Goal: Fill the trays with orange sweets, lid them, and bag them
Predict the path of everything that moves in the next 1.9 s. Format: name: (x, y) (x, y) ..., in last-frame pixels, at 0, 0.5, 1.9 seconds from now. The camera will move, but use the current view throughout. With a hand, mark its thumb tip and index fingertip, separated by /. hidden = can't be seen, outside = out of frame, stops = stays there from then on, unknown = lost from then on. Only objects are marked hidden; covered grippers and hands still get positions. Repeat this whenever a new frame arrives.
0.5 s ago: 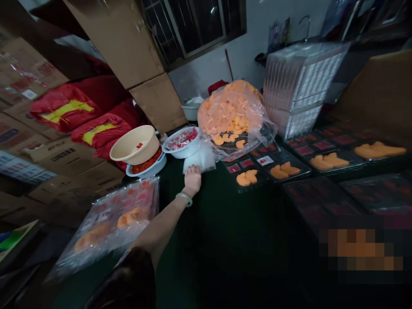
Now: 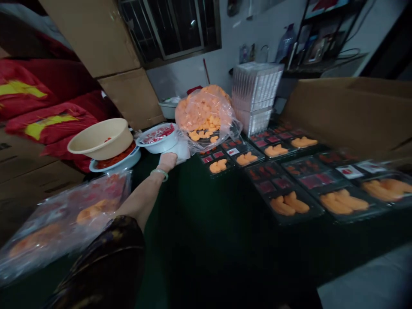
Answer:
clear tray of orange sweets: (216, 161) (215, 160) (194, 229)
left hand: (182, 158)/(178, 162) (218, 171)/(216, 166) (192, 302)/(194, 259)

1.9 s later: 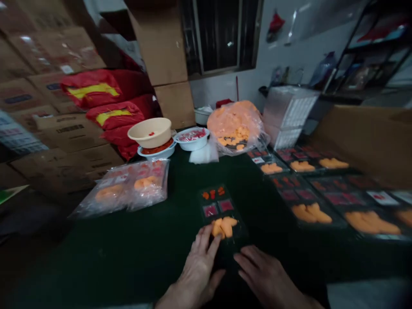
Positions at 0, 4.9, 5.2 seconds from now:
clear plastic lid: hidden (285, 293) (253, 223)
left hand: (214, 267)/(220, 233) (264, 291)/(259, 291) (224, 196)/(215, 183)
right hand: (243, 269)/(237, 266) (315, 271)/(293, 237) (250, 200)/(263, 208)

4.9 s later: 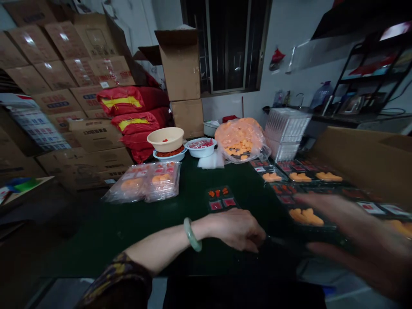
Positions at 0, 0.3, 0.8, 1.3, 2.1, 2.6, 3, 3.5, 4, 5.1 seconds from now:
clear tray of orange sweets: (222, 203) (222, 203) (222, 203) (222, 203) (222, 205) (223, 202) (224, 202) (225, 204) (227, 218) (245, 238)
clear plastic lid: (274, 253) (252, 204) (228, 187) (227, 200) (223, 209) (223, 208) (224, 208) (224, 209) (226, 220) (245, 237)
clear plastic bag: hidden hidden hidden hidden hidden hidden (212, 161) (213, 162) (223, 181) (238, 196)
left hand: (258, 254)/(255, 252) (231, 184)/(224, 176) (217, 179)/(210, 178) (215, 189)/(207, 185) (214, 203)/(211, 195) (212, 173)/(211, 173) (210, 170)/(210, 169) (222, 162)/(215, 165) (220, 192)/(219, 192) (221, 206)/(218, 213)
right hand: (295, 237)/(281, 215) (250, 187)/(260, 195) (236, 179)/(242, 184) (233, 187)/(237, 191) (228, 196)/(229, 198) (228, 195)/(233, 197) (228, 196)/(231, 198) (228, 197)/(231, 199) (228, 205)/(227, 201) (256, 223)/(257, 213)

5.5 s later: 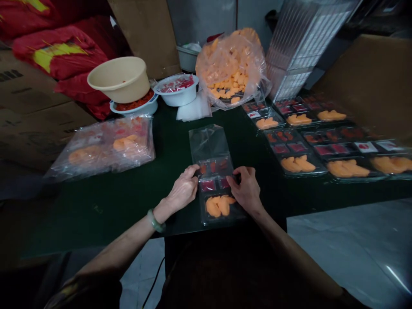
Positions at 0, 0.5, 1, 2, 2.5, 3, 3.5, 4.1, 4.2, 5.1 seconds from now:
clear tray of orange sweets: (218, 189) (216, 168) (205, 152) (120, 126) (128, 135) stops
clear plastic lid: (218, 188) (215, 166) (204, 150) hidden hidden hidden hidden hidden hidden hidden
clear plastic bag: (210, 154) (213, 157) (205, 150) (119, 124) (128, 135) stops
clear tray of orange sweets: (291, 154) (291, 154) (291, 154) (291, 154) (291, 154) (290, 151) (278, 155) (240, 163) stops
left hand: (197, 184)/(197, 189) (201, 187)/(199, 195) (199, 202)/(199, 209) (106, 137)/(106, 144) (165, 136)/(159, 123) (286, 158)/(288, 149) (275, 159)/(275, 151) (203, 126)/(203, 123) (199, 122)/(198, 120) unknown
right hand: (229, 178)/(234, 176) (227, 188)/(227, 183) (202, 167)/(204, 162) unknown

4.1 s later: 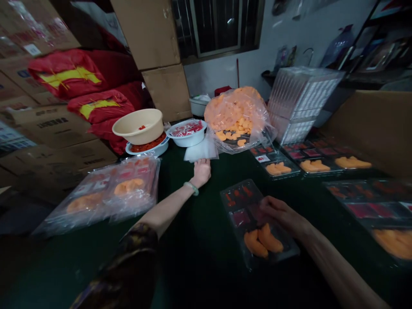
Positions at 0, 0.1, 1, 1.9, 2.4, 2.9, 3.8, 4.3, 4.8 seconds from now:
clear tray of orange sweets: (255, 223) (256, 224) (255, 225) (271, 292) (278, 299) (283, 301) (270, 300) (236, 260) (229, 243)
clear plastic bag: hidden (201, 152) hidden (230, 196) (232, 188) (250, 211) (244, 223) (225, 224) (220, 230)
right hand: (260, 206)/(265, 209) (260, 205)/(264, 209) (259, 205)/(261, 207) (277, 267)/(271, 240) (281, 272)/(261, 233) (297, 272)/(283, 234) (282, 277)/(274, 240) (252, 244)/(254, 234) (241, 287)/(238, 257)

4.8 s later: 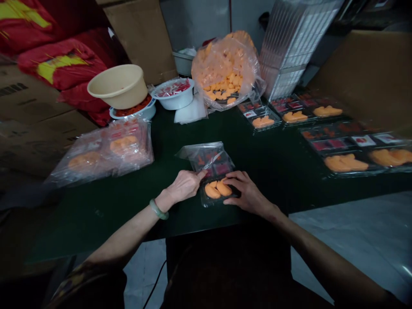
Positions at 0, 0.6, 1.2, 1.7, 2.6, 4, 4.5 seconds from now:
clear tray of orange sweets: (216, 177) (198, 175) (194, 171) (193, 162) (195, 164) (128, 135) (128, 135)
clear plastic bag: (208, 166) (197, 167) (194, 161) (193, 161) (194, 163) (128, 135) (128, 135)
left hand: (197, 181)/(205, 172) (178, 190)/(189, 177) (174, 191)/(182, 178) (175, 197)/(188, 185) (192, 174)/(192, 177) (174, 127)/(173, 125) (257, 129)/(259, 120)
right hand: (225, 202)/(223, 185) (202, 204)/(196, 182) (193, 196)/(192, 183) (194, 184)/(196, 180) (199, 184)/(205, 184) (261, 145)/(258, 140) (258, 114)/(261, 107)

